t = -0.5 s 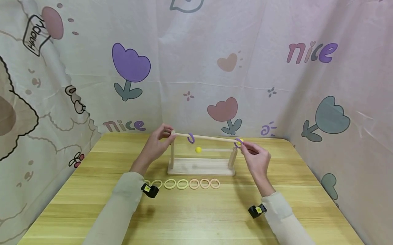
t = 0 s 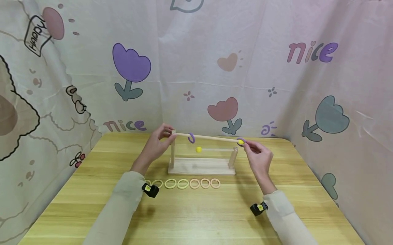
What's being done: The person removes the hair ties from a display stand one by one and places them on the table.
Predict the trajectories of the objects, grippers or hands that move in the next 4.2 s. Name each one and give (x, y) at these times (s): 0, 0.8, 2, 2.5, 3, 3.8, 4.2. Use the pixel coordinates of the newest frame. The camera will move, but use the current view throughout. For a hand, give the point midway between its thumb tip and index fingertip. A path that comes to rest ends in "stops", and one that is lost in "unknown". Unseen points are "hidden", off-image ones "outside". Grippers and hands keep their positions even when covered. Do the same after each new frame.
purple hair tie: (241, 143) (246, 143) (233, 163) (232, 167) (231, 171) (228, 178) (226, 180)
right hand: (243, 143) (250, 143) (235, 162) (233, 166) (230, 170) (227, 177) (226, 179)

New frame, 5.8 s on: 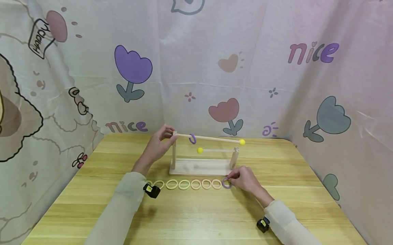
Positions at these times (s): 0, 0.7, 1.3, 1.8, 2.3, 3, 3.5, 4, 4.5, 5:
purple hair tie: (193, 139) (193, 139) (193, 139) (193, 139) (193, 139) (193, 139) (193, 139) (193, 139) (194, 139) (203, 140)
right hand: (226, 182) (225, 182) (221, 169) (211, 154) (205, 148) (197, 142) (192, 142) (192, 142) (193, 142) (203, 142)

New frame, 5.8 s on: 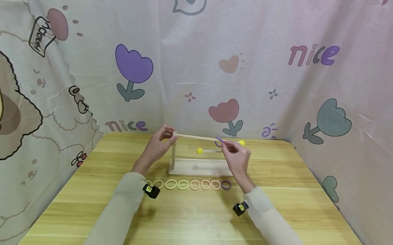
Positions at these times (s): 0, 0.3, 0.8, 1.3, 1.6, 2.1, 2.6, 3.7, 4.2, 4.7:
purple hair tie: (219, 142) (225, 142) (230, 144) (237, 145) (239, 145) (240, 144) (243, 143) (250, 158) (246, 167) (243, 174)
right hand: (220, 144) (226, 145) (232, 145) (238, 146) (242, 146) (243, 145) (246, 143) (253, 158) (247, 166) (243, 172)

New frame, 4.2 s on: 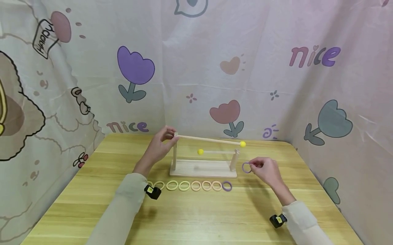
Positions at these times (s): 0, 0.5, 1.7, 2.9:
purple hair tie: (247, 168) (244, 175) (240, 183) (237, 185)
right hand: (248, 167) (244, 173) (238, 181) (236, 184)

